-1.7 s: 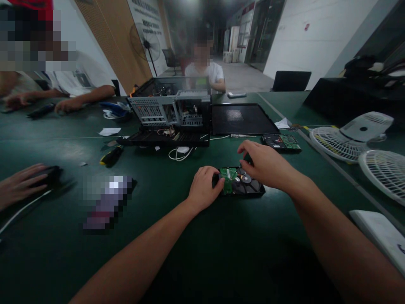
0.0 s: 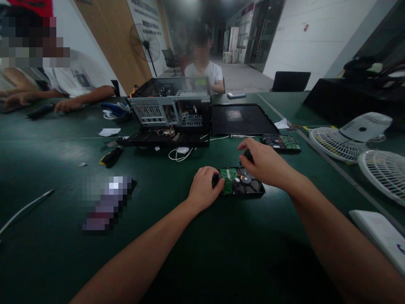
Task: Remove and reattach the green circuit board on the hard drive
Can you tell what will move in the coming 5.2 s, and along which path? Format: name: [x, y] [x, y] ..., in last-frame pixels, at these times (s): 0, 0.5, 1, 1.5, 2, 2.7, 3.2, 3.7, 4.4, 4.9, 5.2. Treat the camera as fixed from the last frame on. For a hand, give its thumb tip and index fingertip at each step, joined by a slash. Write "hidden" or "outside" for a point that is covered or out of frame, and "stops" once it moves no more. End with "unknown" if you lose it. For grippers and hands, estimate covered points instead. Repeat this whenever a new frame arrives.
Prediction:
right hand: [243, 156]/[239, 150] [243, 159]/[238, 149] [243, 160]/[238, 151] [241, 158]/[240, 149] [242, 158]/[237, 148] [240, 157]/[238, 146] [239, 155]/[240, 143] [234, 157]/[236, 137] [239, 148]/[243, 131] stops

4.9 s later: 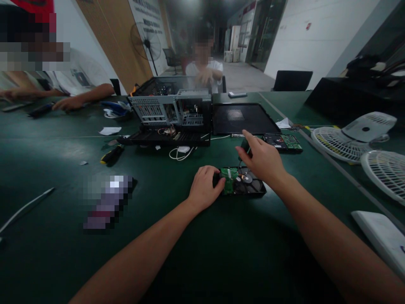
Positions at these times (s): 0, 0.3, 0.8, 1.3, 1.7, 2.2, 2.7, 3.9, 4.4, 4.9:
dark green-handled screwdriver: [244, 149] [244, 150] [245, 150] [247, 150] [247, 150] [242, 150] [262, 154] [293, 174] [294, 173] [296, 173]
left hand: [223, 178]/[221, 172] [223, 178]/[221, 172] [223, 178]/[221, 172] [223, 178]/[221, 172] [223, 178]/[221, 172] [225, 181]/[227, 170] [238, 210]/[233, 175] [233, 196]/[232, 174] stops
right hand: [239, 147]/[243, 130] [239, 147]/[242, 129] [242, 148]/[242, 130] [244, 146]/[245, 130] [243, 147]/[241, 138] [237, 153]/[234, 141] [254, 156]/[263, 140] [289, 174]/[293, 173] [288, 174]/[294, 175] [292, 175]/[296, 178]

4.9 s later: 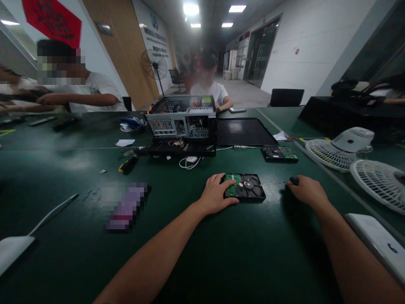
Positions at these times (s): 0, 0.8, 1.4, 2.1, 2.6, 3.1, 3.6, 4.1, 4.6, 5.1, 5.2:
black hard drive with green circuit board: [244, 187] [253, 214] [253, 214] [253, 215] [251, 213] [252, 210] [251, 211] [251, 210] [251, 211] [248, 208] [248, 209]
dark green-handled screwdriver: [293, 181] [258, 193] [255, 192] [254, 191] [267, 183] [270, 184] [269, 188] [265, 189] [265, 189] stops
left hand: [239, 202]/[236, 182] [234, 223]/[247, 202] [234, 223]/[247, 202] [235, 223]/[247, 202] [234, 220]/[247, 201] [236, 200]/[241, 191] [231, 186]/[232, 187] [235, 193]/[234, 193] [235, 195]/[233, 193] [232, 191]/[233, 190] [232, 190]/[233, 190]
right hand: [289, 182]/[293, 185] [249, 193]/[248, 193] [247, 192]/[247, 193] [246, 192]/[245, 192] [255, 182]/[255, 182] [258, 186]/[260, 190] [256, 190]/[259, 194] [252, 191]/[253, 193] [252, 191]/[252, 192] [251, 186]/[250, 182] [256, 181]/[254, 175]

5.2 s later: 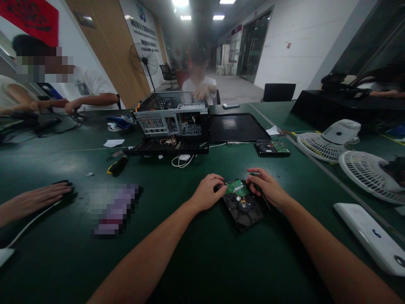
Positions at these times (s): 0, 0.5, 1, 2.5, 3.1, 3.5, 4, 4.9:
dark green-handled screwdriver: [256, 182] [253, 174] [254, 175] [260, 171] stops
right hand: [249, 176]/[247, 170] [250, 176]/[253, 165] [249, 177]/[250, 166] [258, 173]/[264, 159] stops

